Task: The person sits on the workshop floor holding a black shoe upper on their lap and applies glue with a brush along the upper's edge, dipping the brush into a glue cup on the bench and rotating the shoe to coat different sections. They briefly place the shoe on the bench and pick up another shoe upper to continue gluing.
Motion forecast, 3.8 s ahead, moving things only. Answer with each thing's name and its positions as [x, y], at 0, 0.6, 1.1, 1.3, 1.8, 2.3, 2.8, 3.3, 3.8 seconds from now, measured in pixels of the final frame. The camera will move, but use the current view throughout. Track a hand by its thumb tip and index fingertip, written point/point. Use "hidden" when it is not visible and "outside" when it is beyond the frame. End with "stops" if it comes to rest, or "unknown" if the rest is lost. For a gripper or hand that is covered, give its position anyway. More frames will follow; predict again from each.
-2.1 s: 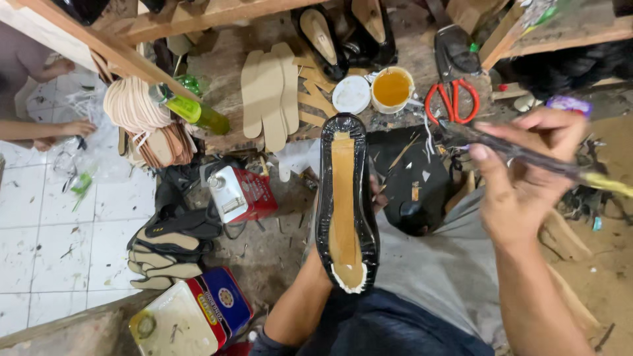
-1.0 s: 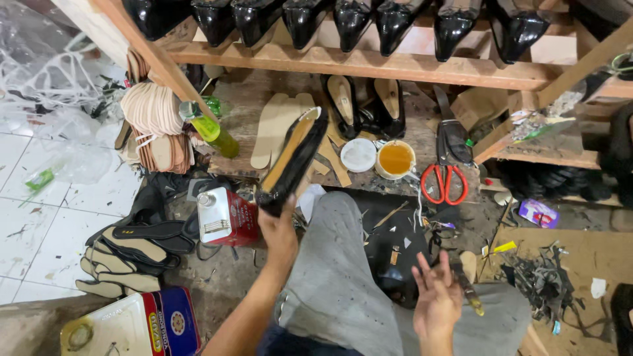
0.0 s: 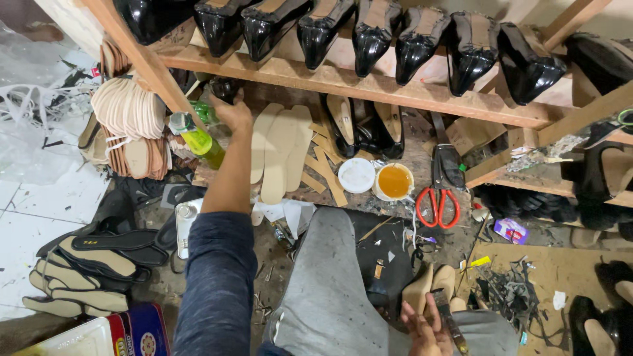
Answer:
glossy black shoe upper on a last: [340, 124] [340, 124] [340, 124] [340, 124] [340, 124] [323, 126] [320, 299] [316, 314] [331, 295]
glue brush with yellow-tipped handle: [448, 320] [446, 324] [447, 329] [449, 330] [442, 324] [460, 353] outside outside [477, 253]
left hand: [238, 82]/[207, 75] [231, 95]/[195, 84] [229, 100]/[191, 86] [236, 96]/[188, 91] [341, 116]/[319, 103] [319, 126]/[320, 119] [301, 313]/[316, 286] outside/[387, 295] [320, 291]/[356, 281]
right hand: [424, 325]/[424, 292] [418, 321]/[445, 301] [419, 322]/[432, 303] [421, 327]/[447, 308] [416, 322]/[437, 303] [432, 345]/[464, 332] outside outside [459, 248]/[449, 245]

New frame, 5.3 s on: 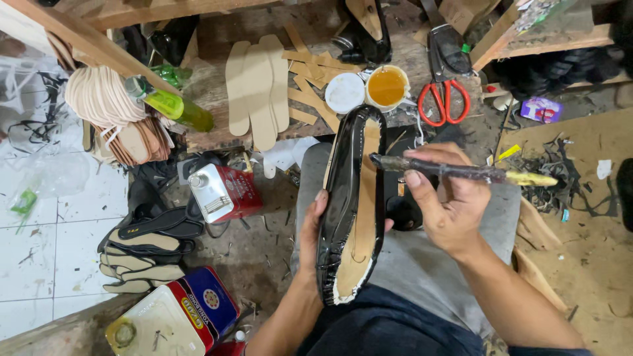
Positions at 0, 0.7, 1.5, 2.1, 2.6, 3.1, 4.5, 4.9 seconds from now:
glossy black shoe upper on a last: [352, 206] [377, 209] [378, 205] [372, 199] [373, 196] [370, 190] [322, 213] [308, 213]
glue brush with yellow-tipped handle: [463, 171] [477, 205] [469, 228] [472, 250] [464, 258] [444, 303] [418, 70] [401, 63]
left hand: [320, 196]/[359, 186] [344, 205]/[387, 199] [343, 204]/[388, 200] [338, 204]/[381, 197] [337, 198]/[369, 194] [336, 197]/[368, 192] [294, 213]/[320, 196] [276, 225]/[287, 188]
right hand: [411, 169]/[415, 152] [426, 184]/[432, 168] [418, 200]/[426, 187] [419, 215]/[427, 202] [423, 226]/[418, 211] [407, 269]/[401, 237] [402, 90]/[413, 86] [395, 92]/[406, 87]

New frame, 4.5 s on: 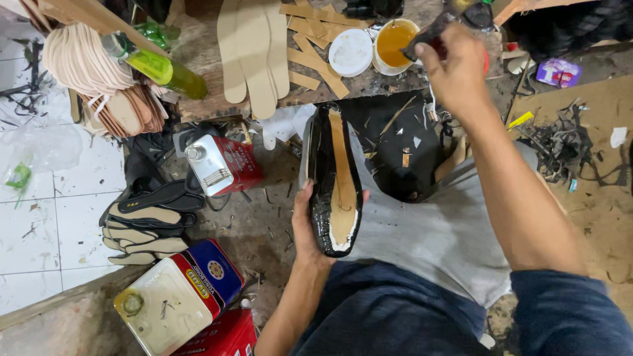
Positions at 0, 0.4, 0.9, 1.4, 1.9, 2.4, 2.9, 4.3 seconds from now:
glossy black shoe upper on a last: [334, 182] [321, 182] [350, 136] [374, 137] [375, 132] [377, 133] [378, 135] [374, 142]
glue brush with yellow-tipped handle: [437, 27] [417, 20] [484, 151] [495, 194] [498, 185] [478, 242] [470, 246] [457, 271]
left hand: [307, 182]/[331, 165] [289, 194]/[297, 156] [317, 164]/[316, 111] [343, 171]/[335, 104] [346, 156]/[340, 100] [346, 150]/[346, 100] [347, 145]/[350, 101] [346, 136]/[363, 104]
right hand: [419, 50]/[431, 45] [409, 53]/[422, 48] [414, 164]/[415, 141] [418, 190]/[421, 169] [426, 170]/[424, 154] [420, 216]/[404, 193] [423, 213]/[405, 190] [407, 239]/[390, 216]

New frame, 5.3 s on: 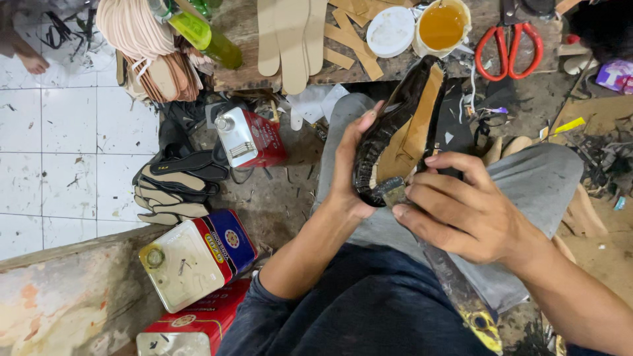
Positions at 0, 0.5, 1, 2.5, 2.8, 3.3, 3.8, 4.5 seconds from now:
glossy black shoe upper on a last: [400, 132] [399, 131] [403, 129] [412, 116] [410, 111] [421, 112] [418, 115] [443, 165]
glue brush with yellow-tipped handle: [442, 267] [456, 250] [475, 142] [533, 86] [514, 187] [537, 167] [526, 158] [516, 30]
left hand: [366, 115]/[395, 101] [370, 115]/[397, 97] [380, 122]/[389, 91] [381, 135]/[384, 86] [379, 139]/[382, 82] [366, 151]/[391, 83] [367, 160]/[386, 90] [415, 275]/[411, 113]
right hand: [406, 216]/[401, 208] [418, 219]/[403, 202] [423, 186]/[421, 168] [470, 115]/[469, 108] [452, 165]/[456, 151] [452, 181]/[456, 162] [441, 174]/[444, 153] [542, 51]/[518, 40]

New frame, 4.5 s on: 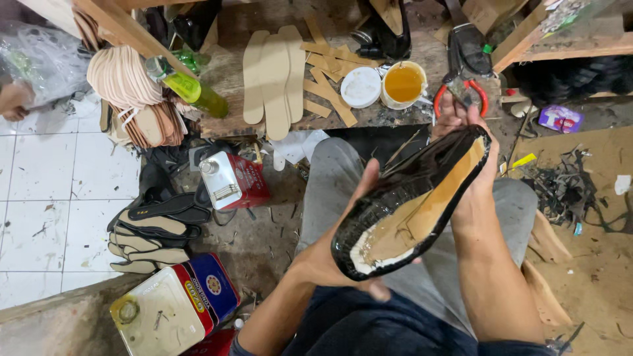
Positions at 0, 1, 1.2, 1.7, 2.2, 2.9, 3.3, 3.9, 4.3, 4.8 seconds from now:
glossy black shoe upper on a last: [410, 203] [322, 189] [328, 185] [378, 172] [383, 187] [387, 194] [381, 195] [382, 195] [388, 203] [376, 220]
glue brush with yellow-tipped handle: [458, 91] [408, 68] [426, 67] [472, 193] [487, 197] [490, 217] [487, 246] [489, 248] [474, 251] [456, 245]
left hand: [391, 303]/[379, 160] [343, 216]/[292, 171] [352, 211]/[299, 172] [397, 213]/[352, 156] [406, 231]/[364, 165] [403, 241]/[372, 163] [401, 242]/[370, 163] [397, 242]/[368, 164] [388, 242]/[377, 175] [342, 222]/[354, 158]
right hand: [479, 107]/[460, 99] [405, 88]/[420, 80] [421, 87]/[436, 85] [408, 187]/[416, 170] [415, 199]/[420, 181] [419, 192]/[421, 178] [410, 206]/[414, 194] [410, 206]/[411, 195] [402, 205]/[410, 189] [404, 211]/[407, 181]

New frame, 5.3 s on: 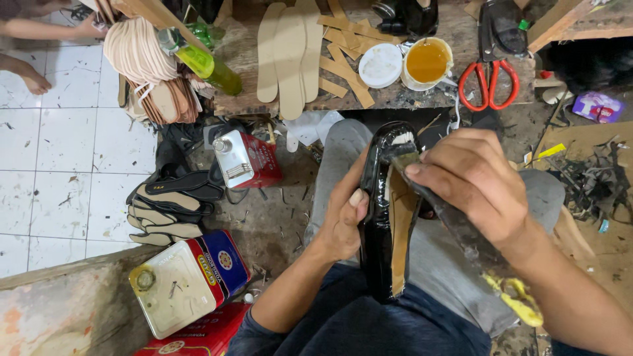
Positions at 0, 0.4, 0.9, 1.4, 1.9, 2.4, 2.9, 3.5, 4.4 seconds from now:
glossy black shoe upper on a last: [390, 211] [383, 210] [384, 212] [378, 214] [380, 214] [380, 213] [380, 215] [377, 216] [344, 195]
glue brush with yellow-tipped handle: [467, 237] [452, 253] [450, 248] [437, 271] [425, 276] [452, 175] [460, 133] [477, 157] [490, 37]
left hand: [352, 202]/[377, 142] [344, 189]/[373, 140] [345, 181]/[374, 140] [341, 168]/[374, 139] [345, 159]/[377, 136] [349, 160]/[378, 139] [359, 178]/[380, 141] [349, 180]/[380, 147] [306, 186]/[350, 165]
right hand: [419, 197]/[418, 167] [417, 209]/[405, 183] [413, 213]/[403, 187] [404, 224]/[393, 205] [400, 227]/[391, 212] [406, 207]/[401, 189] [416, 177]/[417, 165] [419, 164]/[419, 146] [455, 58]/[460, 53]

